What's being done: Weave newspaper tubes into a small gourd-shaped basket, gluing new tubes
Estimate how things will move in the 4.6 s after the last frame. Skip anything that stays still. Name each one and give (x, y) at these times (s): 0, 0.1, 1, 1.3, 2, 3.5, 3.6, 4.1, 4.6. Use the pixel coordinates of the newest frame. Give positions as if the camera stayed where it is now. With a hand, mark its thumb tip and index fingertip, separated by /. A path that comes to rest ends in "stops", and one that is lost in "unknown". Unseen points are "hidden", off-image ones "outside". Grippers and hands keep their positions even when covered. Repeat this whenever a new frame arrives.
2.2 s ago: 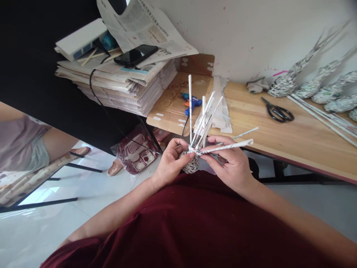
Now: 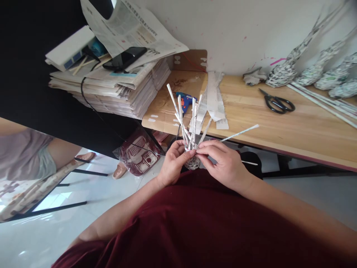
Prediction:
left hand: (195, 150)/(189, 145) (195, 150)/(189, 145) (199, 150)/(196, 143) (204, 156)/(198, 147) (206, 156)/(201, 147) (196, 147)/(195, 145) (196, 148)/(196, 146) (197, 149)/(197, 147) (192, 144)/(189, 140)
right hand: (200, 153)/(196, 154) (200, 154)/(195, 154) (213, 149)/(208, 149) (206, 154)/(204, 156) (208, 160)/(211, 151) (212, 154)/(206, 146) (210, 160)/(205, 150) (215, 140)/(213, 152) (213, 151)/(203, 143)

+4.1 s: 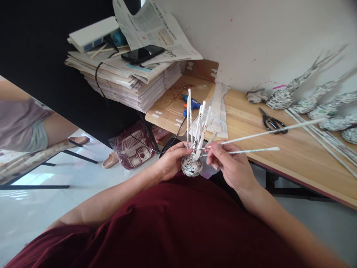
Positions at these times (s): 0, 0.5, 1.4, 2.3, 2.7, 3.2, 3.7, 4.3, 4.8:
left hand: (194, 150)/(193, 148) (190, 144)/(188, 141) (193, 149)/(188, 145) (237, 111)/(234, 100) (257, 102)/(254, 93) (276, 97)/(270, 84) (263, 108)/(259, 102) (259, 112)/(262, 103) (260, 111)/(262, 106)
right hand: (212, 143)/(209, 154) (208, 155)/(200, 146) (200, 160)/(197, 157) (245, 113)/(243, 108) (261, 91)/(260, 101) (284, 88)/(280, 91) (266, 97)/(266, 102) (263, 99)/(263, 105) (264, 98)/(261, 103)

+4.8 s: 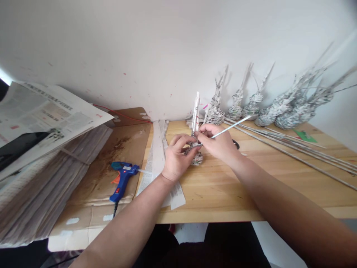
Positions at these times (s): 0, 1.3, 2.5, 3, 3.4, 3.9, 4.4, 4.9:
left hand: (199, 147)/(197, 142) (197, 145)/(194, 142) (196, 142)/(187, 141) (178, 131)/(173, 133) (178, 130)/(172, 133) (188, 135)/(180, 133) (183, 132)/(177, 133) (185, 134)/(180, 135)
right hand: (194, 132)/(196, 137) (193, 137)/(194, 140) (192, 132)/(192, 137) (182, 153)/(196, 163) (185, 140)/(191, 134) (192, 134)/(190, 133) (192, 130)/(193, 129) (192, 131)/(191, 130)

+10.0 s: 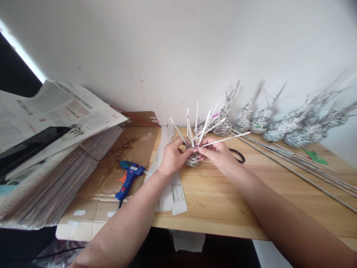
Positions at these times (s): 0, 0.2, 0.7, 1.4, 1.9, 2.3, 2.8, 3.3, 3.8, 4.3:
right hand: (195, 148)/(198, 148) (195, 148)/(199, 148) (195, 152)/(196, 146) (195, 152)/(198, 149) (198, 148)/(196, 144) (194, 147)/(201, 146) (200, 144)/(204, 139) (199, 144)/(201, 143) (199, 146)/(200, 145) (195, 147)/(199, 146)

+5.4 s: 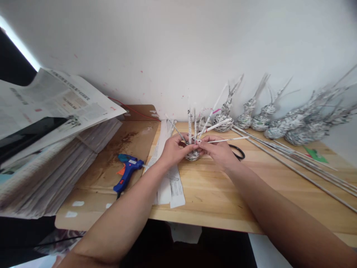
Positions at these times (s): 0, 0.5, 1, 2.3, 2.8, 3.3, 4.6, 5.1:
left hand: (198, 146)/(190, 144) (195, 144)/(192, 141) (192, 142)/(192, 141) (194, 145)/(193, 142) (198, 148)/(191, 133) (194, 140)/(188, 137) (189, 140)/(189, 139) (190, 140)/(192, 139)
right hand: (195, 142)/(200, 145) (198, 141)/(199, 142) (201, 137)/(199, 140) (196, 140)/(198, 141) (196, 141)/(198, 142) (195, 140)/(198, 143) (196, 142)/(198, 147) (199, 136)/(201, 143)

